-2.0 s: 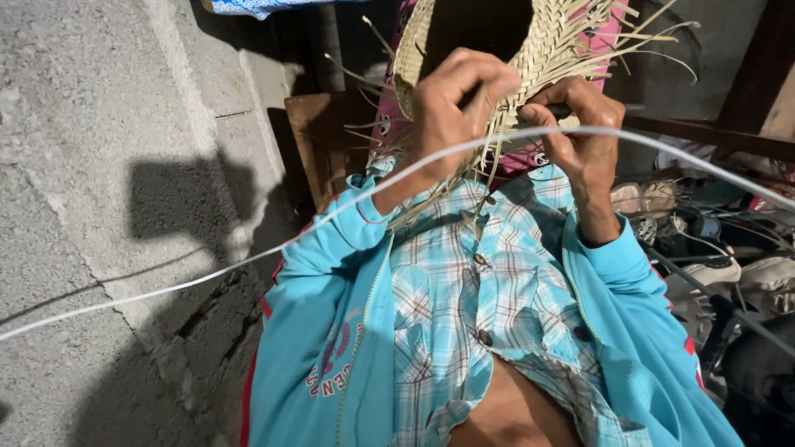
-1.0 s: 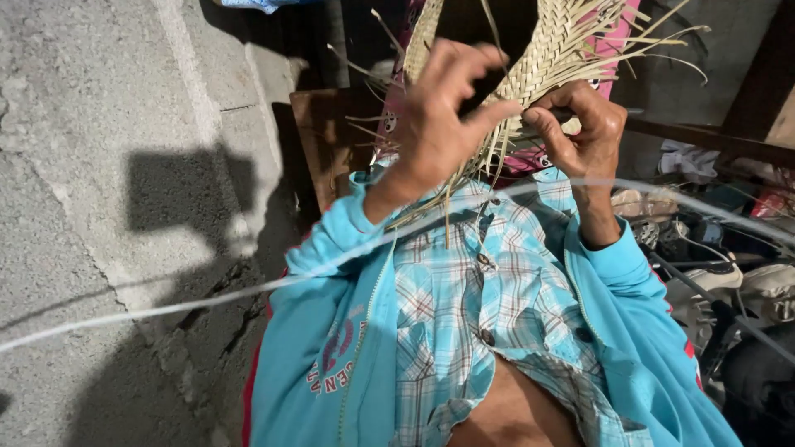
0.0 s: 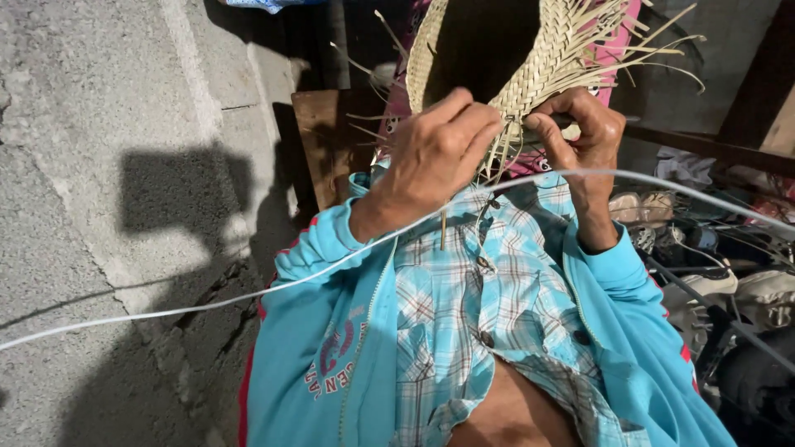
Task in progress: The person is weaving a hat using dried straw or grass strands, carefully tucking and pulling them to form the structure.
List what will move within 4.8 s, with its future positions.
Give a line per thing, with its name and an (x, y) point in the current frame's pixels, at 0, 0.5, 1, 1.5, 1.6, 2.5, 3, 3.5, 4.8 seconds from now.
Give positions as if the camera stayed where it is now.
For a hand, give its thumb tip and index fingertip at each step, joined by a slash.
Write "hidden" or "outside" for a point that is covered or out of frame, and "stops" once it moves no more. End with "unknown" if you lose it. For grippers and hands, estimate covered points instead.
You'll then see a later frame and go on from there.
woven straw hat: (517, 52) (515, 54) (515, 55) (514, 56) (514, 56) (513, 56) (515, 56) (522, 61) (528, 68)
left hand: (496, 116)/(498, 110) (498, 120)/(495, 127) (479, 137)/(474, 144) (479, 142)/(472, 144) (478, 142)/(471, 144) (480, 137)/(470, 145) (496, 117)/(493, 123) (524, 115)/(506, 102) (538, 111)/(502, 123)
right hand: (526, 110)/(539, 118) (520, 110)/(534, 118) (525, 111)/(537, 124) (524, 115)/(537, 128) (523, 116)/(538, 128) (519, 112)/(531, 122) (527, 113)/(537, 128) (567, 110)/(584, 127) (718, 154)/(719, 162)

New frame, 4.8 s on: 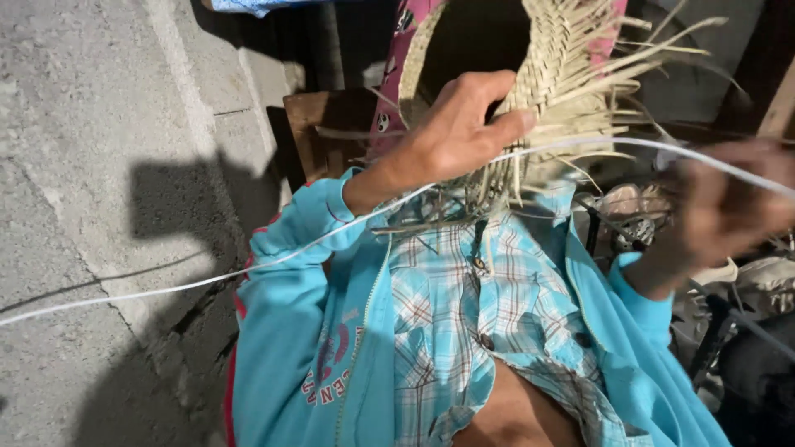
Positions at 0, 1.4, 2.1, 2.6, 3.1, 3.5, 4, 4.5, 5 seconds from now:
woven straw hat: (517, 68) (509, 70) (510, 63) (510, 68) (504, 64) (502, 70) (505, 63) stops
left hand: (528, 112)/(493, 125) (514, 123)/(491, 121) (528, 106)/(528, 76) (460, 7)/(477, 11) (543, 110)/(535, 98) outside/(454, 4) (498, 133)/(497, 124) (500, 127)/(495, 116) (516, 124)/(515, 115)
right hand: (714, 151)/(716, 159) (543, 123)/(560, 127) (531, 114)/(546, 121) (532, 114)/(544, 126) (540, 118)/(541, 123) (531, 119)/(539, 128) (532, 116)/(537, 123) (522, 119)/(528, 126) (525, 117)/(530, 127)

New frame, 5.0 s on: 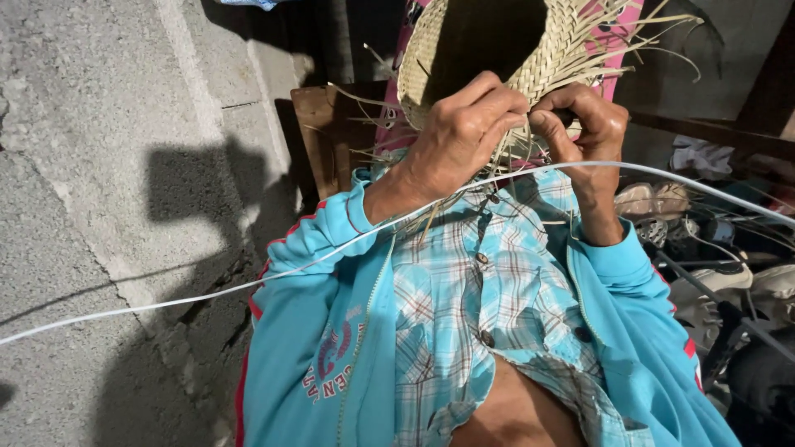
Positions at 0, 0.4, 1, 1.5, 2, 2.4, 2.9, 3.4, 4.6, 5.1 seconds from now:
left hand: (523, 117)/(523, 108) (514, 109)/(506, 84) (523, 102)/(488, 113) (526, 108)/(501, 112) (509, 112)/(508, 111) (507, 115)/(486, 116) (512, 114)/(496, 112) (515, 114)/(500, 113) (530, 118)/(522, 72) (524, 43)/(524, 45)
right hand: (533, 110)/(538, 121) (529, 112)/(552, 123) (635, 94)/(652, 124) (703, 103)/(695, 136) (547, 124)/(567, 133) (542, 119)/(562, 129) (545, 121)/(564, 120) (548, 120)/(570, 119) (537, 102)/(550, 114) (535, 101)/(549, 115)

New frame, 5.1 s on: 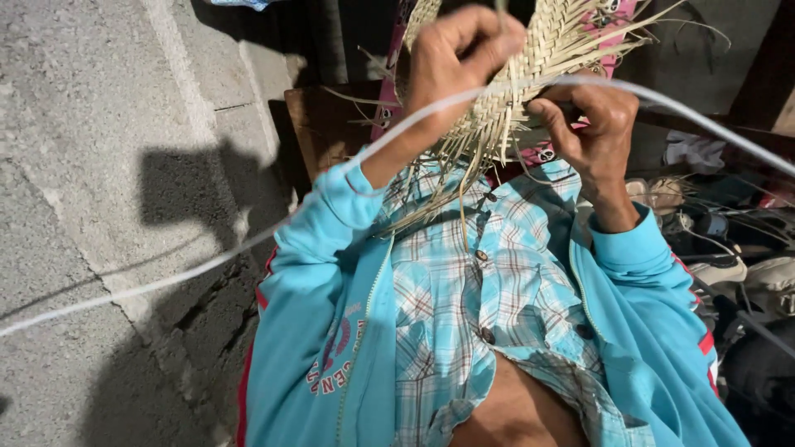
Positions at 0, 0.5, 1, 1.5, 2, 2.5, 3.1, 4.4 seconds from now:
left hand: (520, 40)/(520, 42) outside (476, 51)/(478, 50) (489, 116)/(489, 116) (492, 110)/(496, 111) (495, 111)/(501, 112) (514, 116)/(517, 118) (526, 102)/(489, 114)
right hand: (531, 98)/(546, 112) (524, 109)/(542, 124) (528, 117)/(534, 121) (523, 106)/(524, 109) (522, 107)/(525, 110) (522, 108)/(526, 110) (521, 110)/(528, 112) (625, 99)/(650, 119)

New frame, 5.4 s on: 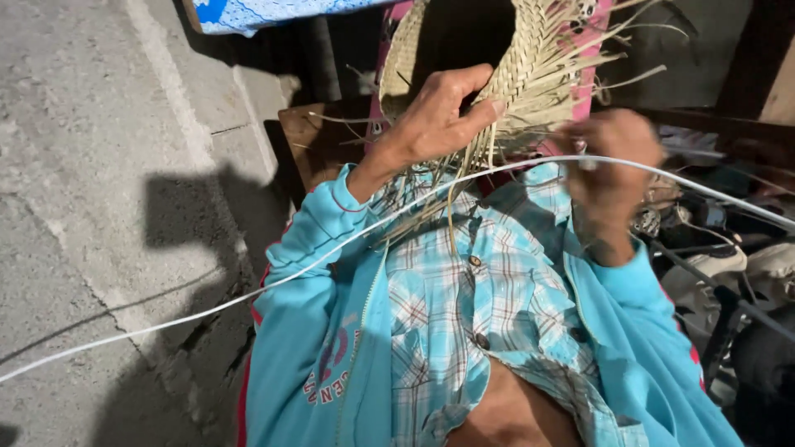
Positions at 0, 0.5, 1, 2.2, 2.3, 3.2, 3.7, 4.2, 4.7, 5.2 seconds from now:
woven straw hat: (493, 65) (485, 70) (488, 68) (508, 84) (502, 79) stops
left hand: (502, 102)/(474, 108) (487, 118)/(459, 120) (490, 113)/(471, 118) (493, 41)/(489, 38) (502, 75)/(504, 68) (527, 117)/(526, 115) (505, 121)/(511, 107) (496, 116)/(493, 115) (484, 124)/(479, 119) (488, 128)/(481, 124)
right hand: (576, 116)/(592, 122) (521, 122)/(539, 128) (523, 108)/(538, 117) (517, 120)/(522, 124) (516, 119)/(523, 123) (510, 120)/(514, 119) (510, 119)/(513, 117) (505, 116)/(511, 118) (498, 120)/(504, 121) (495, 121)/(501, 120)

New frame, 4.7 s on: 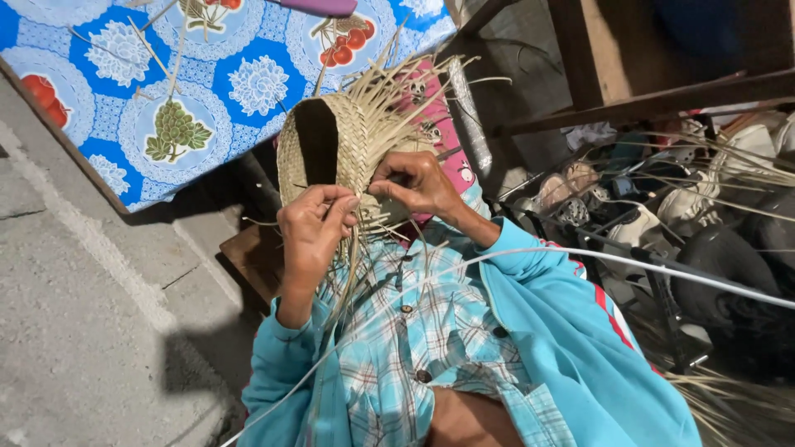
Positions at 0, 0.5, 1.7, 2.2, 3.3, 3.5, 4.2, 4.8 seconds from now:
woven straw hat: (349, 159) (350, 158) (336, 149) stops
left hand: (353, 197)/(350, 195) (357, 200)/(352, 198) (354, 198)/(353, 193) (354, 199)/(355, 195) (362, 187)/(347, 168) (376, 193)/(359, 191) (356, 194)/(358, 197) (343, 202)/(352, 213)
right hand: (368, 189)/(374, 187) (365, 191)/(370, 188) (363, 189)/(375, 189) (364, 187)/(377, 186) (376, 189)/(408, 183) (380, 186)/(414, 182) (379, 190)/(407, 182) (383, 196)/(413, 187)

